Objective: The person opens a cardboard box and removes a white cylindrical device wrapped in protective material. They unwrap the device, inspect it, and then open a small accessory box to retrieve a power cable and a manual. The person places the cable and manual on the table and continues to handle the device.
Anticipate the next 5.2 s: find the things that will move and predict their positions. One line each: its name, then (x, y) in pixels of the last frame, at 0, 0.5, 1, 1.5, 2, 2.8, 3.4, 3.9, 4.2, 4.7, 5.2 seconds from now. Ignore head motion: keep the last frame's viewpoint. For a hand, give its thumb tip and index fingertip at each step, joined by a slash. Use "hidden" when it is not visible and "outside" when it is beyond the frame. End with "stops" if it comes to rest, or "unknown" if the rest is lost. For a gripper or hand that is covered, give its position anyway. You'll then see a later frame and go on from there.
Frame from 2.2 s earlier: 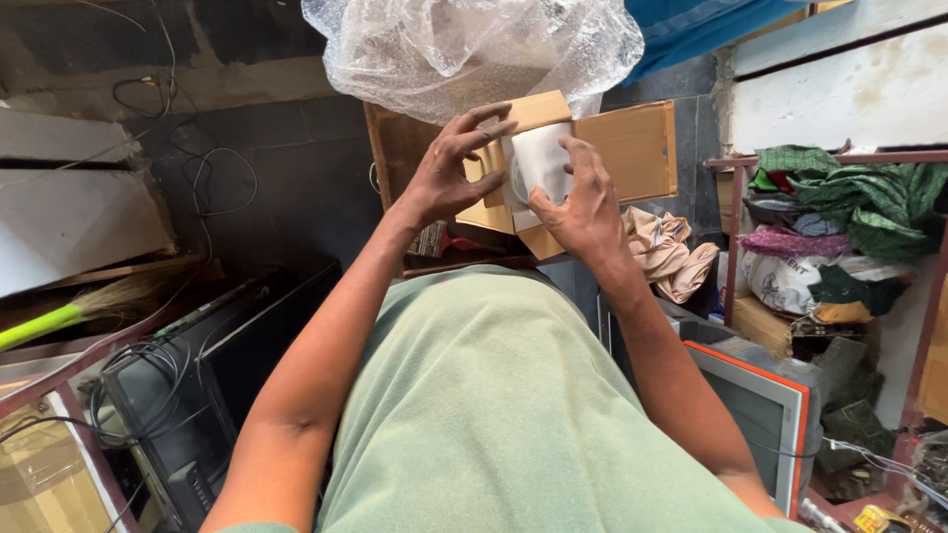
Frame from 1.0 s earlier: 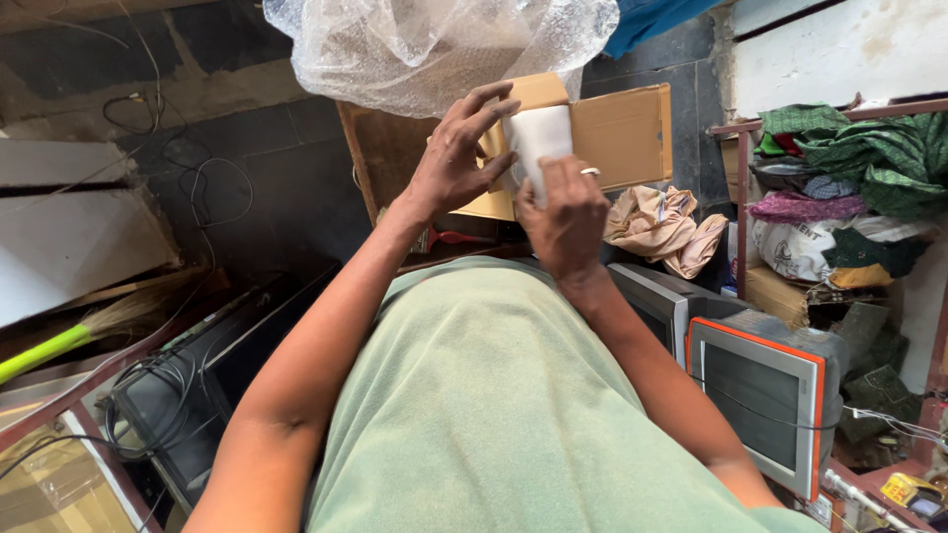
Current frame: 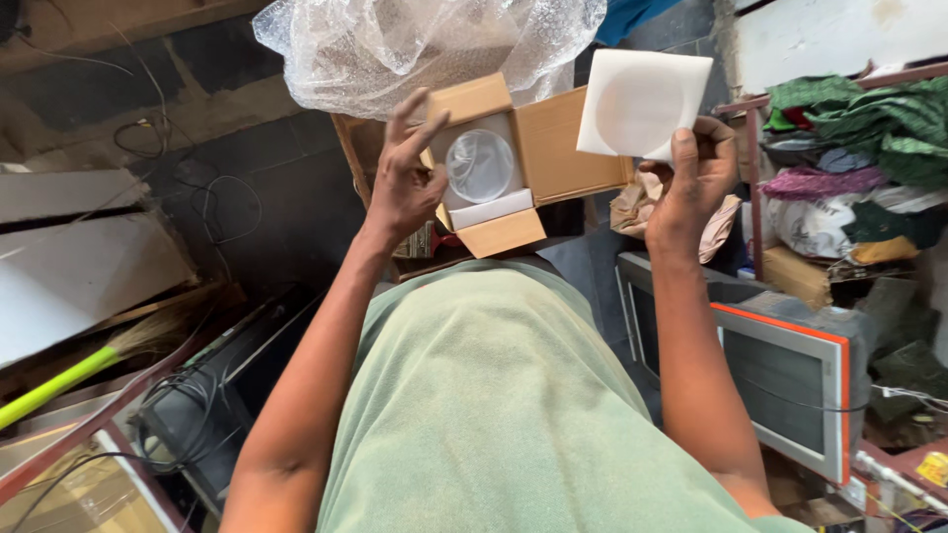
brown cardboard box: (486, 166) (481, 164) (430, 136) (454, 149) (447, 156) (441, 176) (452, 190) (469, 186) (465, 174) (457, 183) (426, 188)
square white foam cap with round recess: (643, 104) (603, 97) (571, 148) (548, 171) stops
white cylindrical device: (480, 164) (473, 163) (411, 141) (446, 152) (444, 169) (448, 176) (463, 184) (500, 167) (511, 150) (522, 152) (521, 174)
white protective bag: (480, 164) (471, 163) (409, 141) (445, 152) (445, 169) (448, 176) (462, 184) (497, 168) (507, 151) (520, 153) (522, 173)
white foam collar: (504, 133) (502, 134) (431, 103) (455, 110) hidden hidden (437, 194) (489, 162) (501, 136) (495, 152) (489, 167)
flat white accessory box: (490, 209) (485, 207) (440, 182) (472, 191) (465, 207) (452, 237) (472, 248) (571, 227) (575, 220) (568, 236) (534, 237)
left hand: (440, 163)/(453, 107) (422, 138)/(437, 96) (358, 138)/(354, 89) (399, 162)/(386, 102) (417, 178)/(400, 118) (421, 185)/(410, 126) (431, 190)/(405, 127) (356, 191)/(436, 179) (362, 199)/(415, 168) (363, 198)/(411, 185) (336, 201)/(382, 189)
right hand: (680, 131)/(689, 124) (661, 117)/(659, 106) (608, 158)/(617, 155) (546, 179)/(553, 171) (436, 203)/(458, 119) (446, 214)/(462, 130) (466, 222)/(481, 140) (499, 208)/(537, 124) (508, 200)/(553, 114) (513, 213)/(536, 126) (535, 207)/(565, 136)

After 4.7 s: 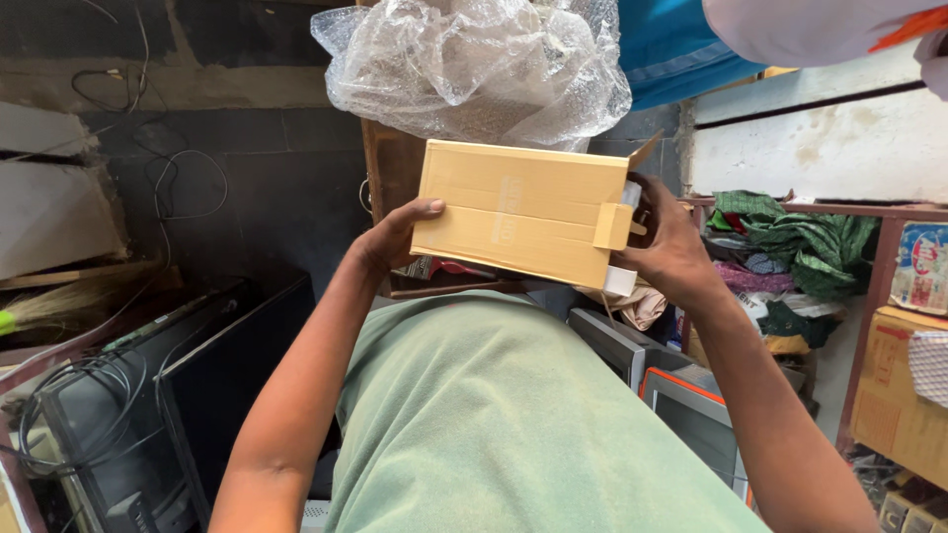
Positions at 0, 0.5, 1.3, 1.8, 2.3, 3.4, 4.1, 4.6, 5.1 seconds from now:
brown cardboard box: (521, 212) (482, 209) (418, 203) (386, 223) (344, 236) (373, 221) (399, 218) (407, 203) (392, 208)
white cylindrical device: (630, 200) (631, 219) (649, 218) (707, 179) (640, 119) (585, 133) (572, 134) stops
white protective bag: (630, 200) (636, 219) (621, 210) (671, 168) (622, 111) (572, 126) (559, 128) stops
white foam collar: (608, 194) (597, 207) (685, 209) (768, 180) (678, 131) (609, 137) (595, 139) stops
flat white accessory box: (619, 280) (575, 275) (487, 257) (388, 265) (332, 285) (346, 274) (380, 272) (412, 236) (489, 288)
left hand: (437, 207)/(467, 203) (400, 203)/(432, 201) (358, 198)/(398, 183) (289, 218)/(323, 203) (291, 235)/(319, 227) (313, 222)/(341, 224) (300, 209)/(335, 207) (298, 197)/(331, 200) (293, 212)/(327, 202)
right hand: (596, 251)/(620, 179) (630, 249)/(648, 193) (720, 267)/(743, 189) (793, 215)/(775, 179) (691, 157)/(683, 135) (625, 160)/(620, 129) (639, 161)/(675, 125) (492, 239)/(466, 202) (618, 291)/(593, 249)

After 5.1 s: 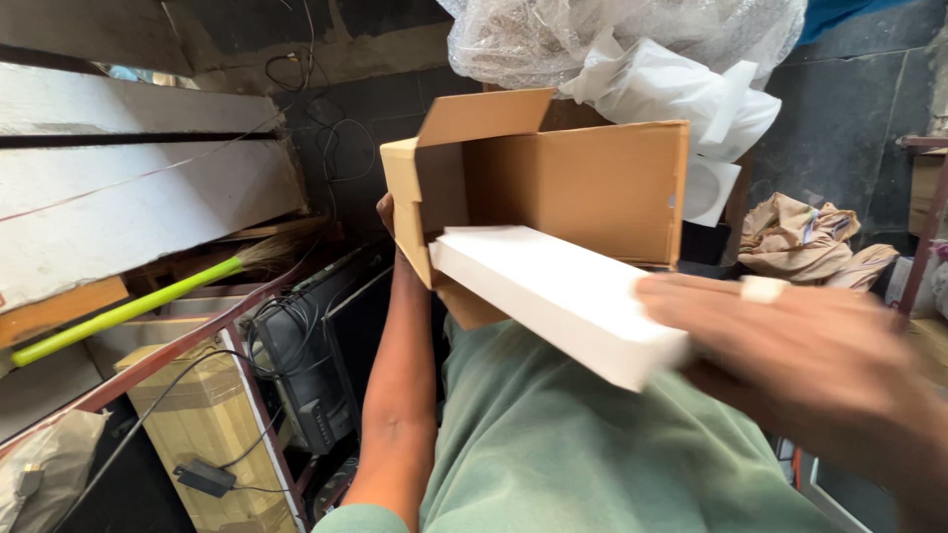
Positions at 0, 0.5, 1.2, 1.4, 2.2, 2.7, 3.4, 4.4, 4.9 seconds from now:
brown cardboard box: (481, 192) (356, 160) outside outside outside stops
white cylindrical device: (693, 101) (693, 101) (693, 101) (693, 101) (693, 101) (684, 109) (682, 114) (679, 121) (687, 116)
white protective bag: (675, 95) (675, 95) (675, 95) (675, 95) (675, 95) (668, 101) (664, 109) (659, 114) (669, 111)
white foam collar: (726, 104) (726, 104) (726, 104) (726, 104) (726, 104) (740, 111) (770, 64) (732, 122) (717, 110)
flat white accessory box: (555, 301) (768, 257) (600, 179) (596, 176) stops
left hand: (391, 198)/(421, 186) (396, 212)/(395, 195) (427, 56)/(478, 31) outside (525, 11)/(507, 0) (601, 72)/(586, 70) (578, 73)/(582, 74) (582, 68)/(577, 99) (581, 62)/(578, 94)
right hand: (689, 343)/(660, 291) (828, 332)/(830, 269) (636, 240)/(621, 221) (630, 231)/(617, 213) (772, 120)/(809, 106) (728, 128)/(775, 97) (799, 57)/(835, 37) (722, 180)/(755, 103) (749, 138)/(758, 102)

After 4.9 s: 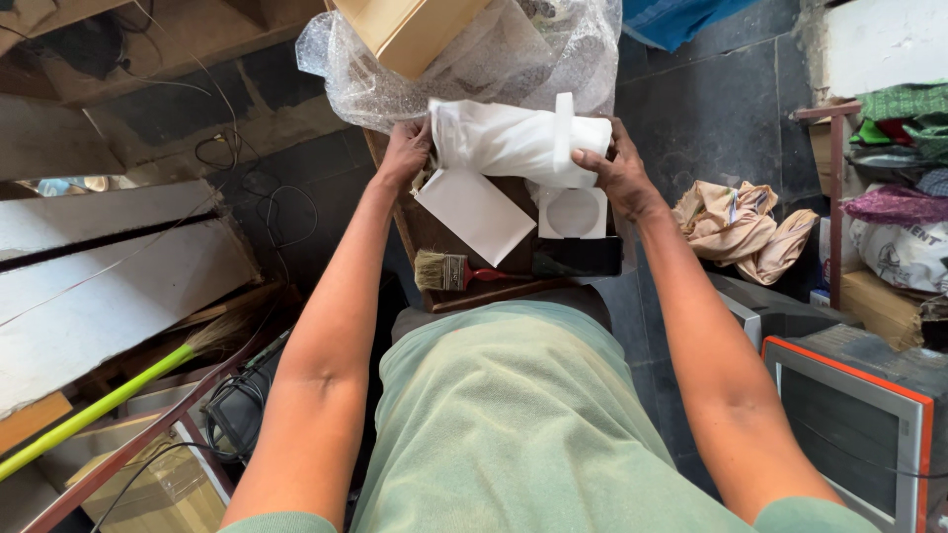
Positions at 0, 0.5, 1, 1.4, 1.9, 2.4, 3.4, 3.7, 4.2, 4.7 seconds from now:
white cylindrical device: (533, 144) (557, 198) (570, 238) (554, 249) (539, 242) (537, 244) (492, 203) (500, 192) (505, 194) (494, 199)
white protective bag: (517, 142) (528, 189) (550, 247) (530, 251) (510, 248) (520, 246) (512, 191) (528, 173) (532, 166) (532, 146)
white foam collar: (563, 132) (629, 182) (605, 199) (609, 212) (598, 204) (565, 180) (495, 157) (514, 137) (518, 136) (516, 118)
left hand: (434, 114)/(442, 140) (438, 192)/(438, 177) (514, 326)/(517, 210) (480, 315)/(465, 268) (447, 301)/(442, 229) (458, 266)/(467, 235) (448, 229)/(464, 212) (456, 224)/(471, 209) (454, 236)/(473, 223) (440, 247)/(462, 221)
right hand: (576, 156)/(586, 121) (643, 198)/(600, 174) (629, 214)/(580, 189) (632, 226)/(580, 194) (637, 228)/(601, 195) (589, 210)/(605, 198) (611, 143)/(612, 145) (660, 106)/(662, 115) (647, 80)/(650, 86) (646, 35)/(644, 42)

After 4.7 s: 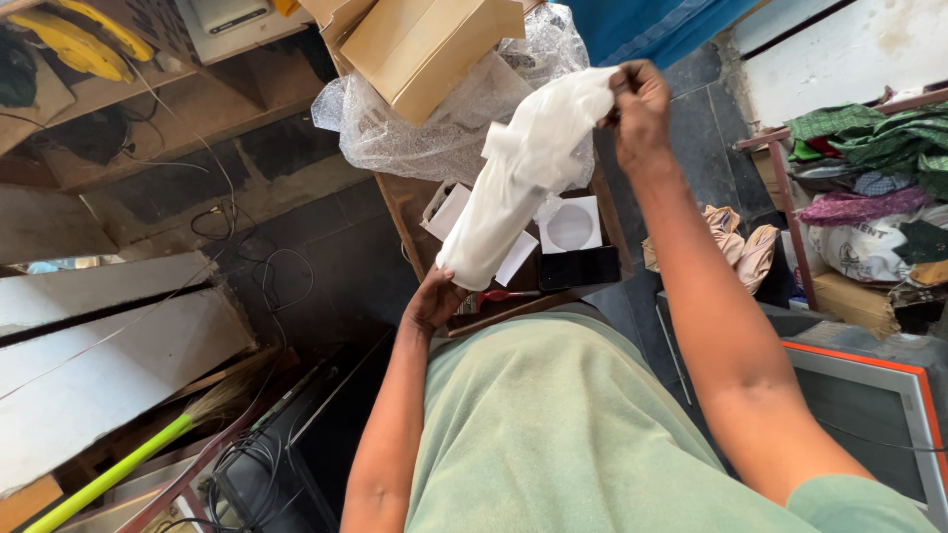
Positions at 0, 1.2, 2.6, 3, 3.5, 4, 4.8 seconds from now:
white cylindrical device: (492, 222) (421, 267) (503, 225) (491, 224) (469, 223) (463, 213) (459, 212)
white protective bag: (523, 170) (521, 124) (536, 128) stops
white foam collar: (507, 147) (532, 160) hidden hidden hidden hidden hidden
left hand: (445, 271)/(462, 248) (385, 326)/(404, 291) (509, 286)/(455, 201) (505, 237)/(461, 200) (455, 213)/(454, 215) (467, 208)/(438, 197) (463, 212)/(434, 193)
right hand: (610, 70)/(609, 76) (608, 60)/(628, 43) (488, 257)/(520, 189) (474, 237)/(504, 176) (551, 258)/(555, 205) (509, 287)/(537, 201) (503, 289)/(539, 200)

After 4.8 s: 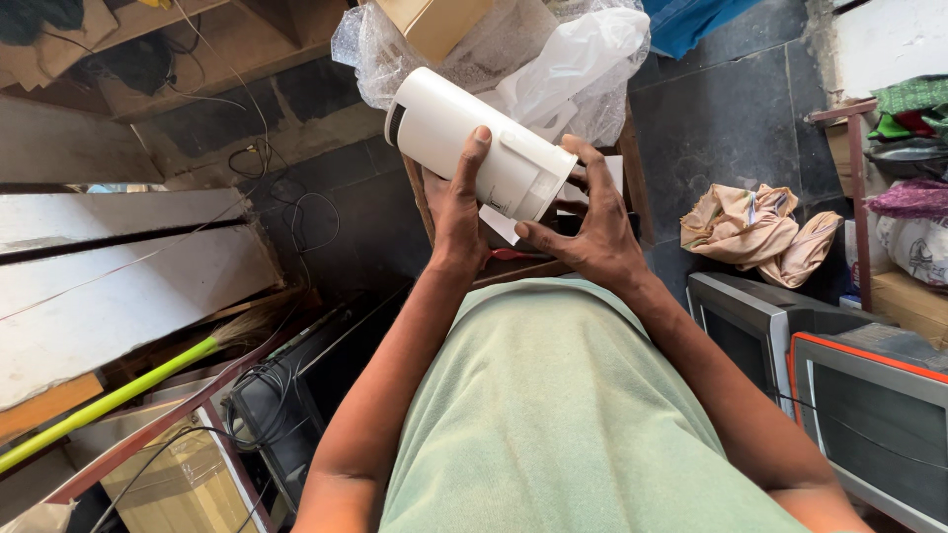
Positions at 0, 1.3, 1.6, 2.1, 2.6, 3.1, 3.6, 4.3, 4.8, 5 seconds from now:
white cylindrical device: (478, 145) (471, 148) (462, 144) (465, 147) (447, 151) (469, 172) (474, 170) (490, 189) (491, 189) (478, 184)
left hand: (481, 142)/(456, 126) (476, 155)/(460, 131) (495, 141)/(441, 127) (503, 149)/(436, 127) (452, 163)/(438, 129) (448, 181)/(472, 152) (450, 178)/(484, 174) (466, 190)/(505, 188) (476, 188)/(492, 172) (483, 178)/(465, 159)
right hand: (517, 233)/(568, 140) (561, 204)/(553, 196) (538, 208)/(545, 172) (533, 215)/(537, 160) (549, 228)/(525, 195) (539, 270)/(532, 243) (541, 259)/(546, 239) (540, 269)/(553, 241) (561, 250)/(566, 232) (560, 262)/(550, 234)

